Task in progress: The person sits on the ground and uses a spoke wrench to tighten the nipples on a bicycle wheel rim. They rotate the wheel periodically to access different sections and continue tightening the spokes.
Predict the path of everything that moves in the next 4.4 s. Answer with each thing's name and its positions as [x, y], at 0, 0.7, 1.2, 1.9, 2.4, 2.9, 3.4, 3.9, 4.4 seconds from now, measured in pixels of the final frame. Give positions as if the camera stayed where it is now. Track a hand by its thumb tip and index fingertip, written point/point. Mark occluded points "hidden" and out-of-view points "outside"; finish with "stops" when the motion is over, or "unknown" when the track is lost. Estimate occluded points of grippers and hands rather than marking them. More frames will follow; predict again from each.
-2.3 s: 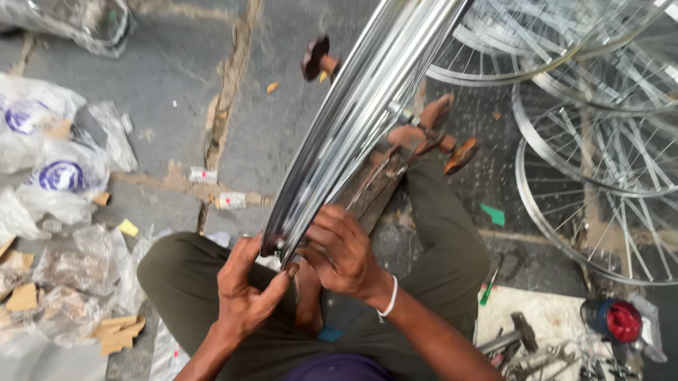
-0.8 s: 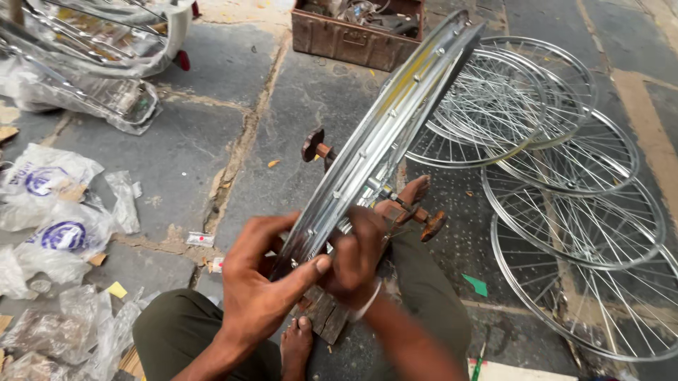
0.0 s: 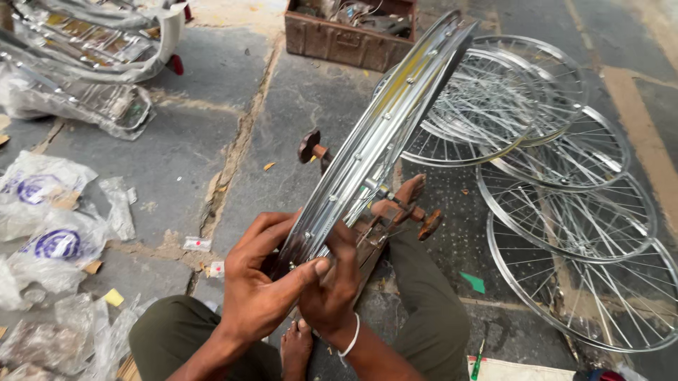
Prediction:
chrome spoked bicycle wheel: [376, 146] [390, 147] [376, 172] [366, 179] [363, 181] [350, 182] [338, 178] stops
small round metal spoke wrench: hidden [378, 284] [350, 303] [292, 315] [290, 315] [283, 315] [285, 314] [285, 320] [320, 289]
left hand: [325, 263]/[310, 214] [265, 245]/[268, 236] [291, 256]/[291, 255] [291, 255]/[289, 254] [291, 256]/[291, 256] [293, 262]/[289, 258] [295, 265]/[290, 261] [295, 265]/[289, 261] [283, 277]/[274, 270]
right hand: [307, 261]/[326, 224] [384, 277]/[379, 277] [350, 312]/[350, 310] [275, 314]/[294, 316] [285, 306]/[287, 300] [260, 302]/[283, 311] [277, 311]/[289, 310] [280, 315]/[288, 316] [313, 300]/[320, 292]

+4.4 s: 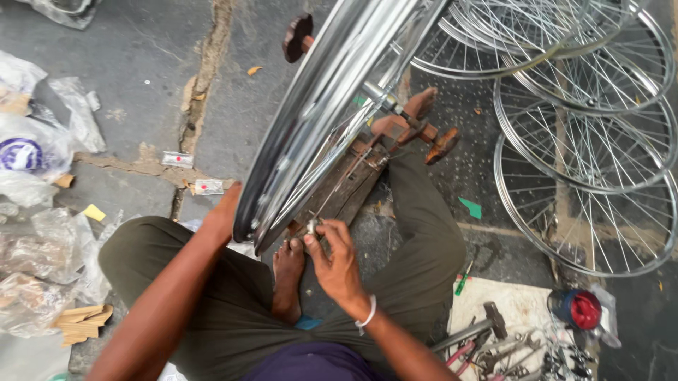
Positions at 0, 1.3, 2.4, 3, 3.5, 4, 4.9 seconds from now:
chrome spoked bicycle wheel: [334, 95] [395, 61] [408, 91] [394, 91] [390, 94] [391, 94] [367, 76]
small round metal spoke wrench: [312, 228] hidden hidden hidden hidden hidden [361, 223]
left hand: [273, 209]/[263, 201] [315, 219]/[320, 166] [291, 186]/[298, 177] [278, 165]/[277, 158] [273, 185]/[279, 182] [279, 181]/[277, 179] [274, 157]/[272, 153]
right hand: [305, 239]/[312, 230] [319, 196]/[339, 165] [306, 201]/[323, 180] [310, 196]/[292, 144] [289, 213]/[277, 167] [294, 194]/[312, 179] [361, 226]/[360, 230]

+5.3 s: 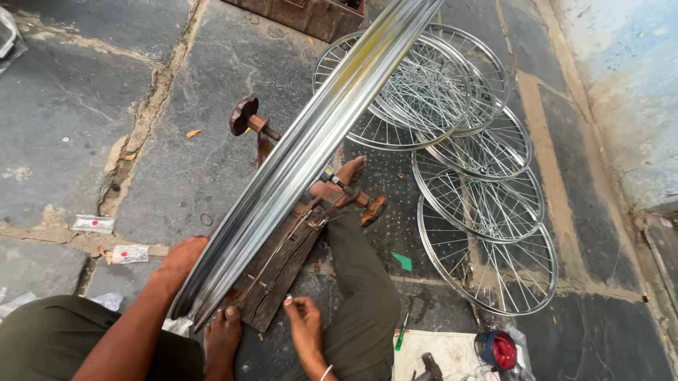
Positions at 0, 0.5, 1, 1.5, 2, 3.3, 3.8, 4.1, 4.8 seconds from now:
chrome spoked bicycle wheel: [307, 159] [314, 155] [309, 160] [304, 158] [301, 163] [290, 159] [307, 144] [308, 149] [311, 138]
small round metal spoke wrench: [288, 300] [254, 298] [206, 322] [211, 322] [203, 338] [238, 283] hidden hidden hidden
left hand: [212, 253]/[209, 252] [213, 253]/[211, 252] [211, 250]/[212, 245] [211, 251]/[211, 246] [213, 252]/[208, 251] [207, 245]/[206, 242] [216, 304]/[192, 274] [251, 288]/[234, 240] [237, 234]/[235, 236]
right hand: [288, 298]/[289, 301] [251, 305]/[255, 303] [195, 314]/[206, 312] [203, 315]/[207, 301] [181, 330]/[206, 340] [230, 295]/[234, 289] [228, 283]/[217, 242] [252, 254]/[249, 220] [258, 242]/[255, 220]

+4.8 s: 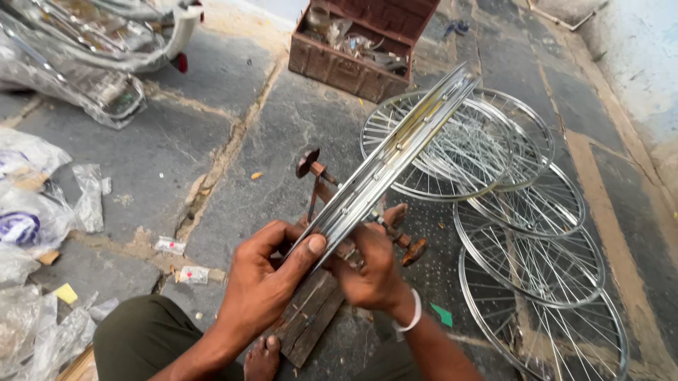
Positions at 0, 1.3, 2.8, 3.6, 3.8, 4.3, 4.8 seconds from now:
chrome spoked bicycle wheel: [381, 175] [391, 200] [382, 202] [382, 207] [346, 203] [337, 212] [341, 217]
small round metal spoke wrench: hidden [360, 244] hidden [355, 232] [369, 280] [326, 339] [307, 328]
left hand: [316, 245]/[311, 249] [310, 237]/[301, 233] [309, 241]/[306, 234] [314, 241]/[311, 223] [217, 266]/[248, 283] [265, 280]/[263, 278] [266, 280]/[265, 277]
right hand: [328, 258]/[328, 238] [353, 255]/[367, 236] [311, 243]/[326, 236] [353, 246]/[360, 234] [369, 290]/[368, 286] [324, 340]/[323, 345] [304, 331]/[307, 334]

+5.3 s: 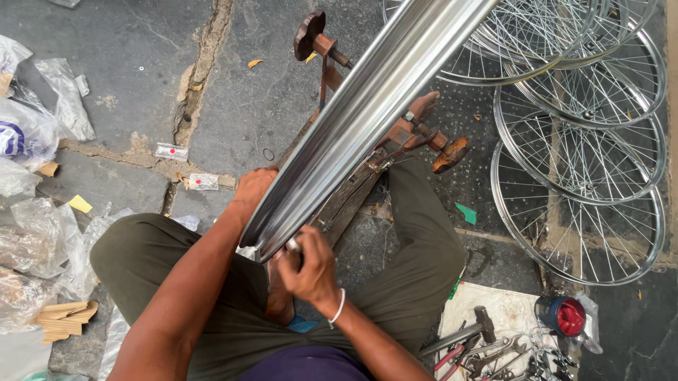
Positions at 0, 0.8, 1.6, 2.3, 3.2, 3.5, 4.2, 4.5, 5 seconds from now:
chrome spoked bicycle wheel: [360, 106] [359, 109] [338, 96] [333, 90] [386, 88] [412, 100] [432, 96] [418, 107] [430, 122]
small round metal spoke wrench: [292, 244] [281, 257] [278, 280] [278, 249] hidden hidden hidden hidden hidden
left hand: [280, 185]/[279, 185] [283, 188]/[281, 186] [280, 197]/[281, 192] [272, 196]/[277, 191] [267, 242]/[255, 235] [290, 219]/[292, 209] [303, 206]/[303, 191] [287, 186]/[311, 188] [300, 207]/[288, 188]
right hand: [286, 251]/[297, 247] [277, 252]/[285, 254] [251, 261]/[282, 280] [275, 247]/[285, 246] [289, 246]/[279, 222] [309, 239]/[300, 204] [312, 215]/[336, 199] [333, 209]/[332, 174] [357, 193]/[380, 161]

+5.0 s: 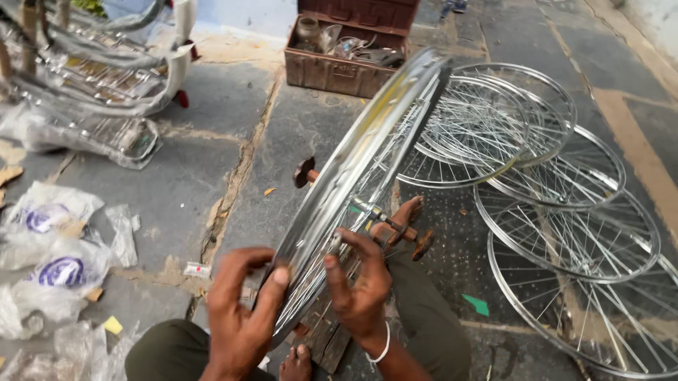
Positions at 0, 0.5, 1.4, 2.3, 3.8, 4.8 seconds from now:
chrome spoked bicycle wheel: [360, 196] [352, 194] [336, 192] [353, 192] [348, 194] [337, 192]
small round metal spoke wrench: hidden hidden [362, 204] hidden hidden [334, 267]
left hand: [285, 260]/[277, 250] [273, 254]/[274, 254] [224, 237]/[242, 223] [278, 273]/[280, 266] [293, 253]/[298, 252] [296, 248]/[296, 270]
right hand: [327, 252]/[341, 228] [294, 278]/[282, 243] [357, 225]/[358, 212] [295, 283]/[284, 257] [298, 271]/[312, 251] [319, 260]/[333, 267]

